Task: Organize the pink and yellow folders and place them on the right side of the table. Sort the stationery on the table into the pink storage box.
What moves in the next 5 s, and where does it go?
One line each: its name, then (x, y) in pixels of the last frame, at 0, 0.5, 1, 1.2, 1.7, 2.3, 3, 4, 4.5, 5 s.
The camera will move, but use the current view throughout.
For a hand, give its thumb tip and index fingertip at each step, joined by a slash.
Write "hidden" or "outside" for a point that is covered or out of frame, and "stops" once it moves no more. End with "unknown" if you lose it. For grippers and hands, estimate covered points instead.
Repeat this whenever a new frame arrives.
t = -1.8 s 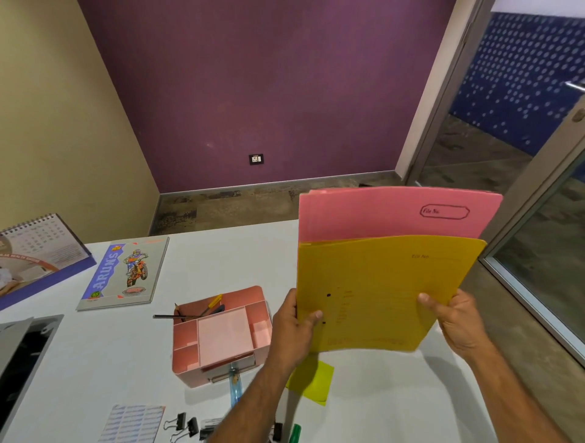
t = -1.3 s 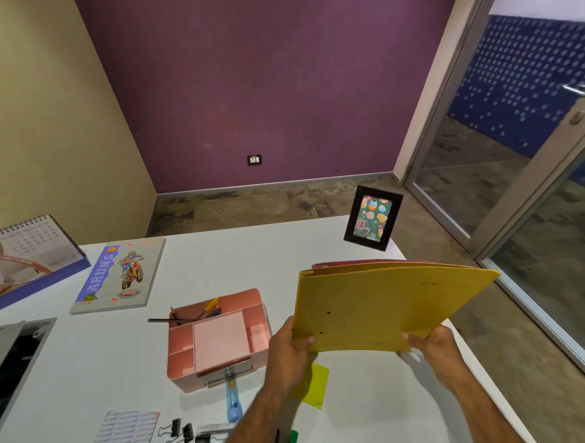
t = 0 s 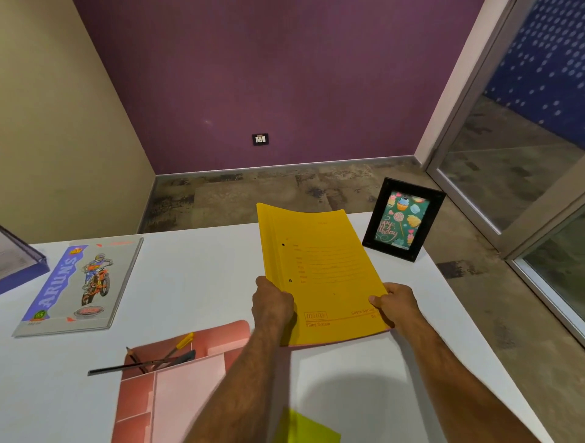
light blue glue bottle: outside outside outside outside outside outside outside (120, 409) (136, 406) (109, 428)
left hand: (283, 292)/(272, 286) (298, 315)/(267, 277) (317, 309)/(291, 268) (288, 318)/(260, 276) (162, 411)/(142, 356) outside outside outside outside outside
right hand: (369, 300)/(371, 295) (370, 303)/(385, 298) (340, 290)/(370, 259) (310, 301)/(343, 261) (210, 387)/(259, 315) outside/(191, 411) outside (102, 425)/(116, 392) (137, 422)/(137, 400) outside

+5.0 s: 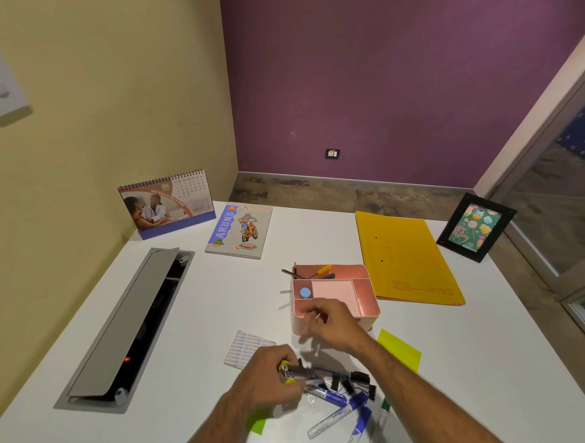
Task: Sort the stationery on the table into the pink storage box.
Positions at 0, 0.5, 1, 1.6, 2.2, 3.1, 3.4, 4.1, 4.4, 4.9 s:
silver and yellow stapler: (297, 372) (309, 319) (312, 301) (312, 306) stops
white label sheet: (247, 350) (247, 350) (256, 353) (262, 341) (288, 306) (348, 269) (346, 274) hidden hidden hidden
green sticky note pad: (258, 421) (258, 421) (258, 421) (258, 421) (258, 421) (261, 398) (257, 396) (301, 302) (328, 280) (353, 270)
left hand: (300, 386)/(295, 375) (300, 314)/(298, 312) (259, 359)/(234, 347) (244, 342)/(241, 343) (273, 315)/(265, 315) (265, 403)/(264, 369) (266, 392)/(265, 368) (286, 304)/(278, 303) (298, 305)/(291, 308) (360, 333)/(353, 326)
right hand: (312, 324)/(300, 310) (310, 339)/(301, 300) (307, 311)/(302, 289) (308, 316)/(308, 295) (303, 303)/(300, 298) (365, 268)/(358, 259) (366, 280)/(358, 270) (320, 309)/(320, 301) (348, 288)/(341, 280) (369, 273)/(358, 264)

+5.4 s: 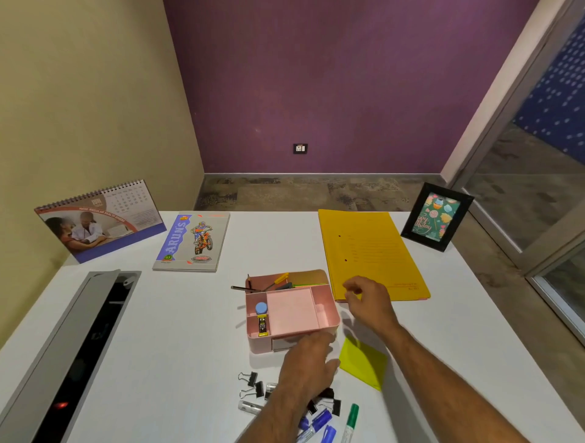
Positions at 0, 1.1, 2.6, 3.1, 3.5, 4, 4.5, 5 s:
yellow sticky note pad: (363, 362) (345, 325) (308, 280) stops
black-capped marker: (302, 390) (302, 390) (302, 390) (308, 393) (305, 386) (315, 354) (340, 316) (329, 329)
blue-capped marker: (261, 410) (261, 410) (261, 410) (261, 410) (261, 410) (261, 410) (291, 433) (295, 401)
left hand: (341, 357)/(337, 335) (330, 312)/(330, 312) (316, 317)/(312, 311) (288, 394)/(287, 384) (283, 394)/(287, 379) (305, 370)/(299, 359) (283, 439)/(279, 433) (296, 409)/(292, 408)
right hand: (348, 294)/(343, 286) (367, 344)/(363, 337) (361, 360)/(372, 342) (361, 374)/(369, 346) (359, 367)/(362, 355) (337, 332)/(341, 319) (343, 303)/(348, 298) (335, 323)/(335, 311)

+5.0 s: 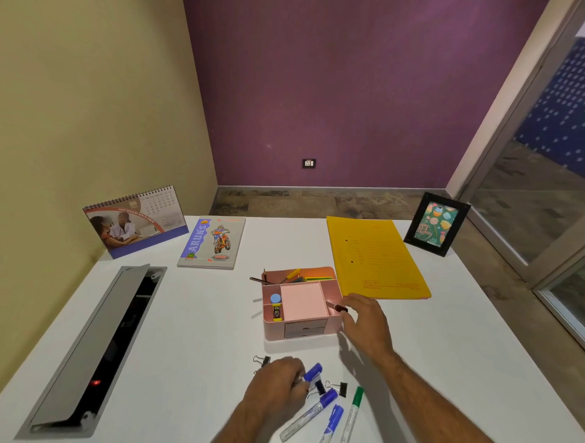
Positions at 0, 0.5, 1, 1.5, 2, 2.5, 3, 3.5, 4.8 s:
blue-capped marker: (306, 377) (321, 338) (347, 297) (335, 309) (333, 299) stops
blue-capped marker: (309, 416) (309, 416) (316, 408) (317, 401) (323, 353) (334, 323) (341, 303) stops
blue-capped marker: (332, 425) (332, 425) (332, 425) (332, 425) (332, 425) (332, 425) (333, 423) (331, 391) (337, 306)
left hand: (307, 381)/(303, 381) (327, 345)/(320, 337) (316, 428)/(303, 410) (303, 415)/(300, 409) (323, 369)/(316, 368) (330, 361)/(315, 349) (316, 424)/(314, 414) (329, 395)/(324, 397) (340, 430)/(335, 418)
right hand: (342, 310)/(342, 300) (324, 332)/(324, 320) (354, 287)/(357, 279) (336, 314)/(335, 308) (341, 312)/(341, 305) (351, 301)/(353, 290) (343, 301)/(343, 293) (344, 314)/(342, 301) (336, 307)/(336, 302)

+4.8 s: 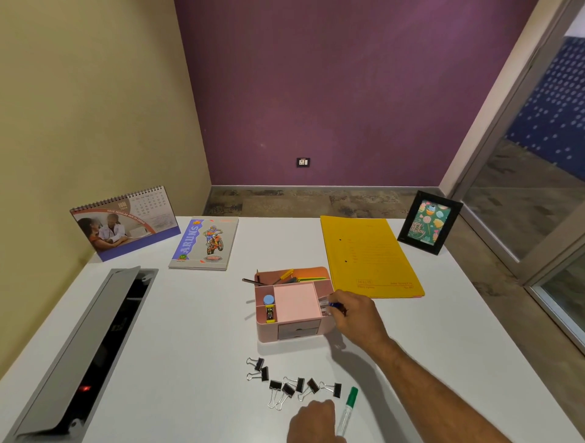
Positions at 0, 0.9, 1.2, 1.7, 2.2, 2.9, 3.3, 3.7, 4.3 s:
green-capped marker: (346, 413) (324, 335) (321, 324) (335, 293) (325, 308) stops
left hand: (334, 432)/(329, 420) (324, 356)/(317, 354) (321, 342)/(314, 339) (248, 376)/(239, 369) (240, 378)/(228, 351) (240, 379)/(228, 361) (240, 378)/(227, 360) (240, 378)/(228, 363) (253, 398)/(242, 364)
right hand: (330, 308)/(329, 303) (327, 303)/(326, 299) (321, 311)/(321, 302) (339, 285)/(342, 277) (329, 322)/(329, 311) (295, 317)/(288, 334) (291, 316)/(284, 324) (287, 321)/(279, 333) (300, 343)/(292, 358)

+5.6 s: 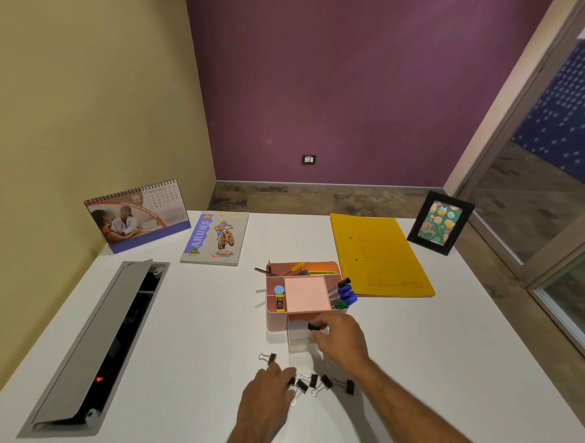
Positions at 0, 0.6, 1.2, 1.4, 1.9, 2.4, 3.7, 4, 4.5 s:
black binder clip: (291, 381) (287, 369) (318, 318) (319, 323) (317, 331) hidden hidden (317, 330) hidden
black binder clip: (303, 386) (303, 386) (303, 386) (303, 385) (299, 384) (310, 346) (293, 321) stops
black binder clip: (271, 359) (271, 359) (271, 359) (271, 359) (271, 359) hidden (305, 345) (310, 346) (317, 323)
left hand: (293, 385)/(295, 367) (292, 374)/(292, 354) (311, 376)/(299, 359) (311, 387)/(298, 372) (293, 388)/(298, 382) (310, 354)/(304, 351) (313, 356)/(309, 346) (314, 353)/(312, 340) (311, 384)/(318, 365)
right hand: (311, 331)/(311, 323) (302, 337)/(300, 331) (317, 324)/(316, 313) (319, 325)/(317, 321) (320, 324)/(311, 320) (308, 348)/(302, 338) (309, 343)/(305, 334) (312, 352)/(310, 339) (319, 327)/(316, 322)

